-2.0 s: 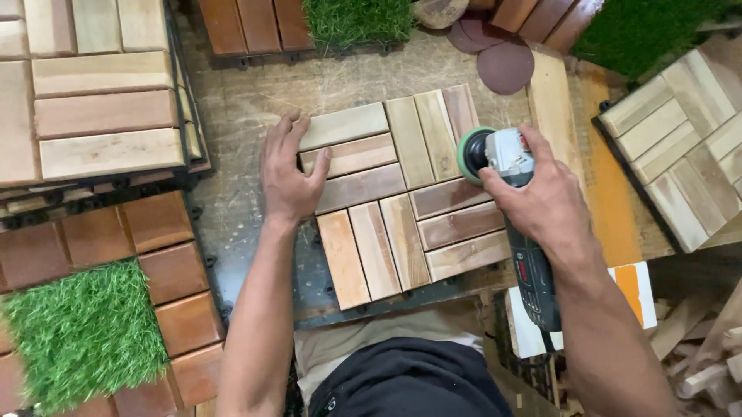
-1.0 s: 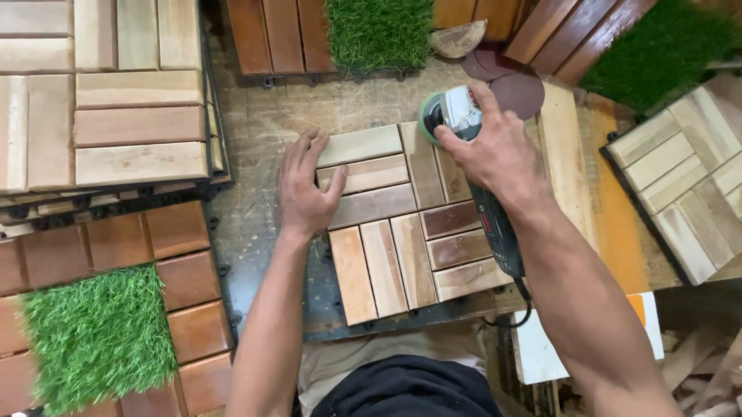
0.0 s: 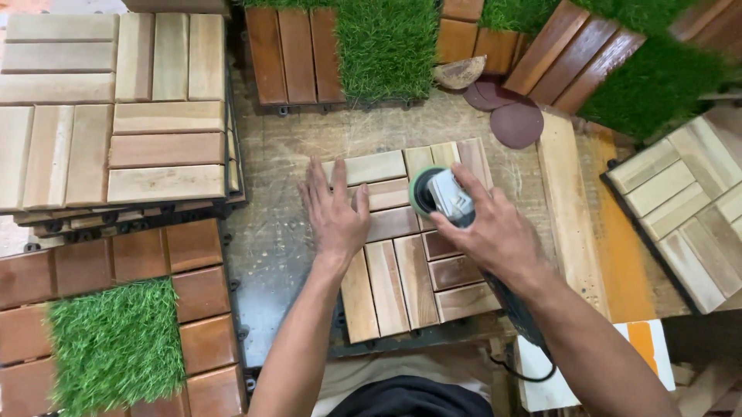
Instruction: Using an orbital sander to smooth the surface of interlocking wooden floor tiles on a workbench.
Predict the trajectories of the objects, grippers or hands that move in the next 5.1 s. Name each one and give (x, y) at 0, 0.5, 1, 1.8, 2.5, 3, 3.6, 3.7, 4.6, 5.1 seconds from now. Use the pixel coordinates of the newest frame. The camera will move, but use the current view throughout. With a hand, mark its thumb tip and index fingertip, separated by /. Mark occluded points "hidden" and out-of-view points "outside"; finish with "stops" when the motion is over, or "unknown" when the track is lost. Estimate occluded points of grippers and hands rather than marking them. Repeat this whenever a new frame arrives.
electric sander with green pad: (475, 236) (469, 203) (520, 254) (508, 279) (455, 192) (378, 204) (421, 202) (392, 211) (463, 221) (395, 229)
left hand: (365, 187)/(340, 159) (365, 188)/(341, 161) (369, 191)/(343, 162) (368, 190)/(343, 161) (408, 280)/(360, 240) (414, 309)/(378, 265) (411, 304)/(379, 268) (407, 304)/(380, 271) (401, 298)/(346, 267) (396, 297)/(342, 268)
right hand: (434, 222)/(455, 173) (424, 190)/(447, 143) (478, 238)/(504, 188) (464, 267)/(481, 212) (414, 166)/(442, 121) (329, 186)/(349, 137) (376, 182)/(401, 129) (351, 197)/(367, 149) (423, 193)/(453, 149) (350, 211)/(374, 158)

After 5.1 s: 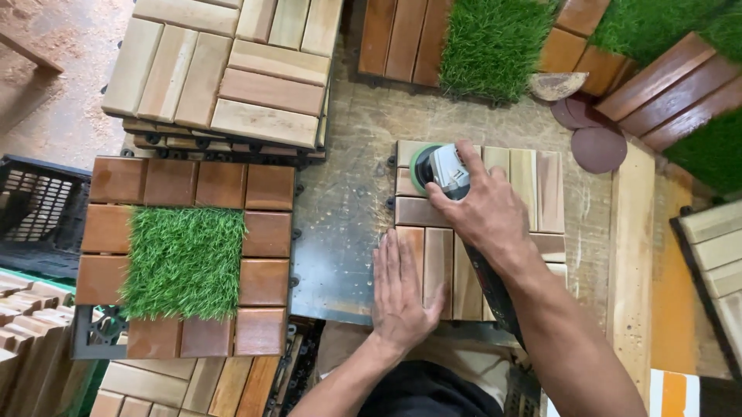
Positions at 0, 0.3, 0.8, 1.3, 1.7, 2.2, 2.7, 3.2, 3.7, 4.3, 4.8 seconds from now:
electric sander with green pad: (466, 213) (453, 214) (446, 219) (507, 229) (544, 245) (473, 247) (474, 251) (558, 258) (490, 255) (466, 275) (469, 320)
left hand: (444, 281)/(403, 240) (443, 282)/(403, 240) (445, 283)/(406, 237) (443, 286)/(407, 238) (446, 281)/(400, 233) (432, 279)/(382, 240) (430, 280)/(386, 238) (438, 298)/(395, 239) (429, 326)/(385, 244) (357, 235)/(355, 201) (396, 170)/(397, 147)
right hand: (428, 185)/(460, 141) (414, 186)/(444, 144) (409, 195)/(435, 147) (474, 201)/(505, 160) (513, 212)/(550, 175) (436, 222)/(467, 170) (434, 233)/(464, 181) (528, 223)/(570, 187) (451, 228)/(484, 179) (423, 259)/(444, 205) (424, 318)/(435, 253)

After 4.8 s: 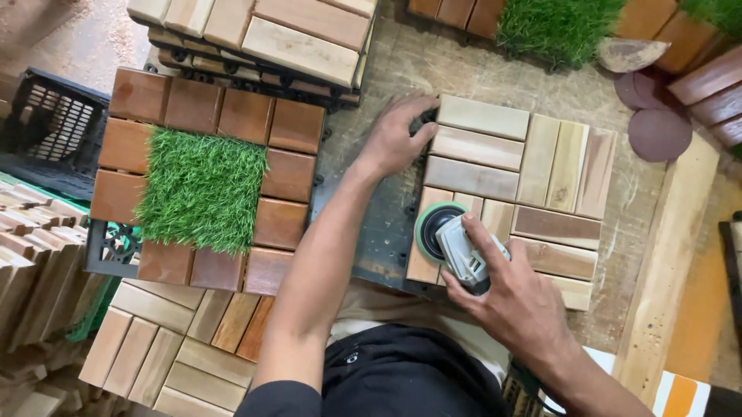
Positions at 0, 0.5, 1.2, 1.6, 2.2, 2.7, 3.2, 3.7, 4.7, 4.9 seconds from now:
electric sander with green pad: (493, 292) (487, 317) (485, 306) (499, 247) (516, 307) (541, 249) (537, 318) (560, 261) (620, 350) (632, 344)
left hand: (434, 127)/(439, 101) (419, 130)/(440, 102) (432, 114)/(440, 103) (432, 112)/(441, 101) (442, 130)/(440, 101) (446, 134)/(440, 101) (452, 143)/(441, 103) (454, 146)/(441, 101) (450, 142)/(441, 100) (451, 141)/(441, 101)
right hand: (444, 283)/(467, 218) (442, 314)/(458, 245) (438, 300)/(455, 232) (451, 235)/(476, 173) (469, 303)/(492, 237) (494, 229)/(526, 168) (485, 314)/(513, 248) (517, 242)/(548, 186) (591, 316)/(642, 274) (608, 299)/(659, 267)

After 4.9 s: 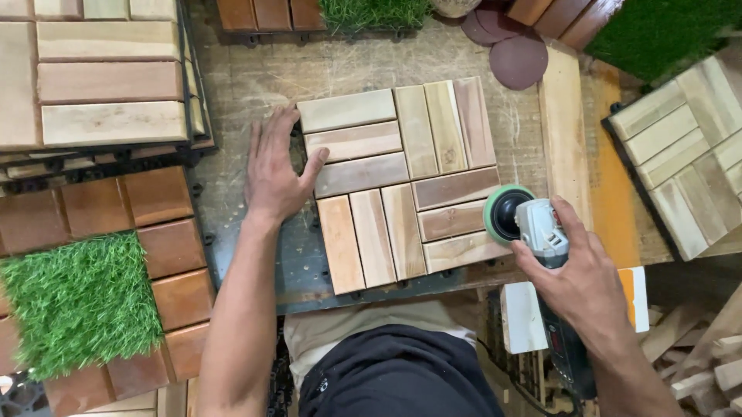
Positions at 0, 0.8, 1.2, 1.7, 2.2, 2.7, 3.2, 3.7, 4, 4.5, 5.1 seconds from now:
electric sander with green pad: (553, 279) (440, 259) (513, 221) (487, 225) (491, 228) (538, 274) (473, 295) (589, 227) (630, 227) (621, 205) (540, 238)
unvarnished wooden slat floor tile: (409, 182) (409, 182) (409, 182) (409, 182) (409, 182) (409, 182) (409, 182) (409, 182) (410, 181) (397, 190) (387, 198)
left hand: (324, 149)/(301, 112) (330, 153)/(300, 113) (328, 151)/(298, 113) (333, 152)/(299, 112) (323, 148)/(296, 113) (396, 189)/(374, 146) (381, 186)/(377, 145) (454, 253)/(433, 182) (505, 261)/(490, 182) (493, 300)/(497, 256) (361, 191)/(290, 152)
right hand: (518, 246)/(555, 195) (398, 244)/(413, 185) (477, 199)/(512, 148) (450, 202)/(485, 149) (452, 207)/(484, 153) (503, 249)/(532, 199) (423, 288)/(453, 222) (572, 186)/(607, 157) (671, 173)/(647, 177) (659, 164)/(608, 153) (493, 238)/(526, 192)

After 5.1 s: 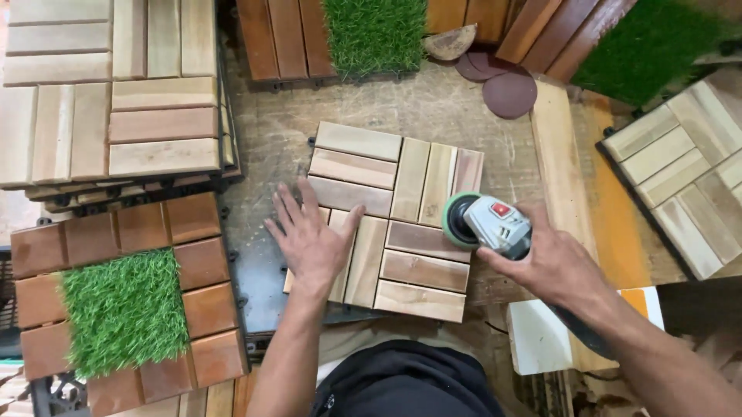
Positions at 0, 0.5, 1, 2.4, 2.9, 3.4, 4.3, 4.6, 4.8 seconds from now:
electric sander with green pad: (527, 253) (535, 241) (524, 251) (549, 222) (480, 244) (524, 210) (543, 243) (516, 265) (495, 273)
unvarnished wooden slat floor tile: (388, 219) (389, 219) (402, 194) stops
left hand: (365, 213)/(301, 180) (368, 194)/(317, 174) (390, 164)/(363, 125) (367, 204)/(319, 172) (367, 194)/(326, 161) stops
right hand: (482, 253)/(514, 211) (487, 242)/(527, 201) (474, 256)/(506, 216) (506, 199)/(527, 149) (438, 234)/(444, 183) (485, 192)/(506, 144) (511, 217)/(530, 172) (475, 246)/(493, 202) (452, 263)/(463, 211)

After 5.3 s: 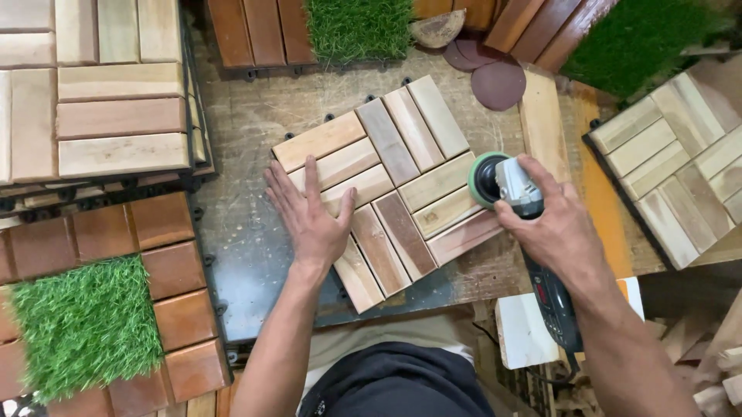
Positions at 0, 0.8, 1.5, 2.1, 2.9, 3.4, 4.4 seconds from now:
electric sander with green pad: (533, 232) (533, 234) (544, 246) (472, 229) (466, 209) (469, 205) (446, 193)
left hand: (356, 191)/(311, 156) (353, 189)/(310, 155) (356, 190)/(312, 156) (353, 192)/(313, 158) (337, 189)/(313, 159) stops
right hand: (495, 211)/(521, 160) (501, 207)/(523, 160) (505, 223)/(534, 174) (433, 211)/(448, 157) (424, 193)/(440, 141) (430, 188)/(449, 136) (402, 176)/(419, 121)

